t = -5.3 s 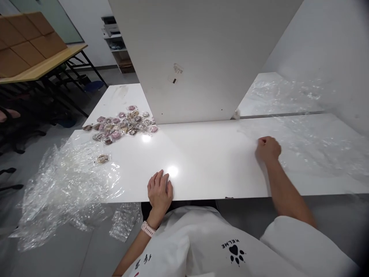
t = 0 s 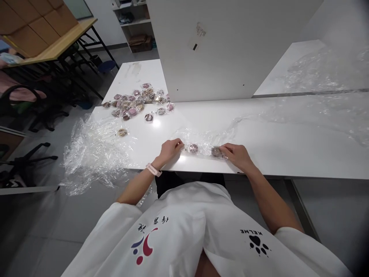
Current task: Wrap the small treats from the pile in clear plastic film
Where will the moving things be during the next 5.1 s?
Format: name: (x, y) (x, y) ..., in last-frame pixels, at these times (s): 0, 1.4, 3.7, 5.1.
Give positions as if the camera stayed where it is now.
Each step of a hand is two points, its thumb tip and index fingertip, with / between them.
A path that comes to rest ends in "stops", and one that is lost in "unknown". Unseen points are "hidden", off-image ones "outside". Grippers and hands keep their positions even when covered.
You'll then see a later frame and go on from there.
clear plastic film sheet: (206, 143) (198, 138) (262, 88) hidden
pair of pink and brown treats: (205, 150) (199, 136) (263, 85) hidden
clear plastic film sheet: hidden hidden (304, 116) (216, 141)
left hand: (183, 143)/(182, 147) (190, 128)/(195, 131) (182, 156)/(181, 147) (164, 116)/(157, 109)
right hand: (219, 147)/(220, 151) (206, 145)/(207, 144) (259, 84)/(263, 80) (229, 150)/(233, 139)

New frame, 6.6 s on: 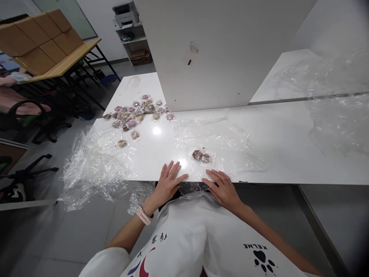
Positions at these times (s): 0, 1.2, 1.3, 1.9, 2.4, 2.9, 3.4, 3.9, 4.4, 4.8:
clear plastic film sheet: (216, 148) (213, 149) (211, 150) (210, 151) (209, 147) (208, 147) (218, 145) (206, 141) (207, 148) (212, 148)
pair of brown treats: (201, 156) (204, 158) (202, 158) (205, 155) (203, 151) (202, 150) (211, 151) (203, 147) (206, 151) (210, 151)
left hand: (175, 183)/(186, 177) (199, 154)/(196, 151) (194, 151)/(192, 147) (194, 150)/(194, 152) (183, 154)/(195, 151) (170, 137)/(176, 143) (213, 168)/(217, 153) (202, 159)/(206, 158) (204, 156)/(209, 145) (209, 144)/(213, 144)
right hand: (211, 188)/(203, 182) (214, 158)/(213, 157) (214, 156)/(215, 154) (220, 154)/(216, 156) (213, 161)/(210, 152) (214, 158)/(210, 151) (233, 163)/(233, 154) (200, 156)/(195, 147) (209, 150)/(206, 147) (212, 157)/(210, 149)

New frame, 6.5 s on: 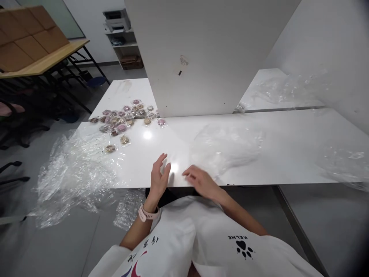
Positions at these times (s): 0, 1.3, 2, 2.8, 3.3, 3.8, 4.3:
clear plastic film sheet: (225, 148) (199, 151) (189, 153) (188, 157) (186, 157) (188, 151) (188, 152)
pair of pink and yellow treats: (161, 122) (158, 120) (169, 151) (170, 148) (174, 155) (179, 163) hidden
left hand: (168, 165)/(167, 156) (164, 125)/(166, 122) (175, 153)/(169, 152) (171, 149)/(165, 148) (183, 166)/(188, 159) (180, 187)/(180, 169) (189, 188)/(193, 167)
right hand: (192, 177)/(187, 178) (225, 148)/(232, 141) (211, 150)/(211, 146) (214, 193)/(221, 198) (208, 142)/(205, 140) (201, 192)/(194, 177) (207, 187)/(199, 180)

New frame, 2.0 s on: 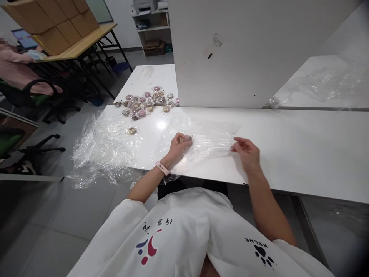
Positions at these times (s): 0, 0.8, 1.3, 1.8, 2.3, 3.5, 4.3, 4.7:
clear plastic film sheet: (206, 145) (207, 148) (204, 148) (207, 141) (207, 142) (210, 134) (207, 146) (207, 147)
pair of pink and yellow treats: (187, 139) (187, 137) (191, 145) (195, 153) hidden (200, 143) (202, 155) (203, 149)
left hand: (192, 142)/(186, 141) (189, 138)/(182, 136) (199, 157)/(206, 150) (193, 176)/(196, 159) (204, 178)/(211, 159) (195, 151)/(199, 142) (188, 160)/(193, 154) (191, 144)/(188, 145)
right hand: (232, 144)/(232, 140) (230, 188)/(236, 195) (229, 136)/(225, 134) (214, 185)/(208, 169) (221, 182)/(214, 173) (205, 150)/(202, 140) (223, 165)/(219, 158) (226, 150)/(228, 153)

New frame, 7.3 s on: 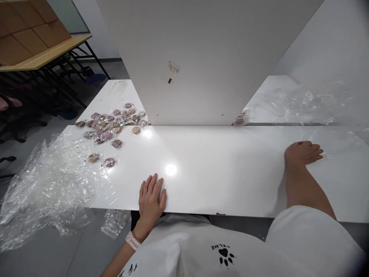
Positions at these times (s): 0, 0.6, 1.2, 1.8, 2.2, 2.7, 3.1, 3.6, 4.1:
clear plastic film sheet: (323, 146) (238, 212) (218, 191) (189, 194) (187, 179) (182, 177) (188, 182) (194, 179) (188, 183)
pair of pink and brown treats: (114, 153) (114, 153) (114, 153) (114, 153) (114, 152) (114, 151) (153, 153) (186, 193) (186, 193)
left hand: (163, 190)/(164, 179) (178, 184)/(183, 175) (168, 185)/(166, 166) (144, 164)/(145, 157) (129, 147)/(117, 138) (119, 150)/(121, 146) (154, 153)/(162, 147) (179, 223)/(186, 197) (159, 186)/(160, 187)
right hand: (300, 139)/(300, 139) (181, 228)/(174, 218) (269, 179)/(278, 171) (204, 177)/(202, 164) (194, 156)/(197, 146) (197, 151)/(200, 141) (183, 199)/(180, 189) (204, 218)/(204, 200) (213, 195)/(214, 197)

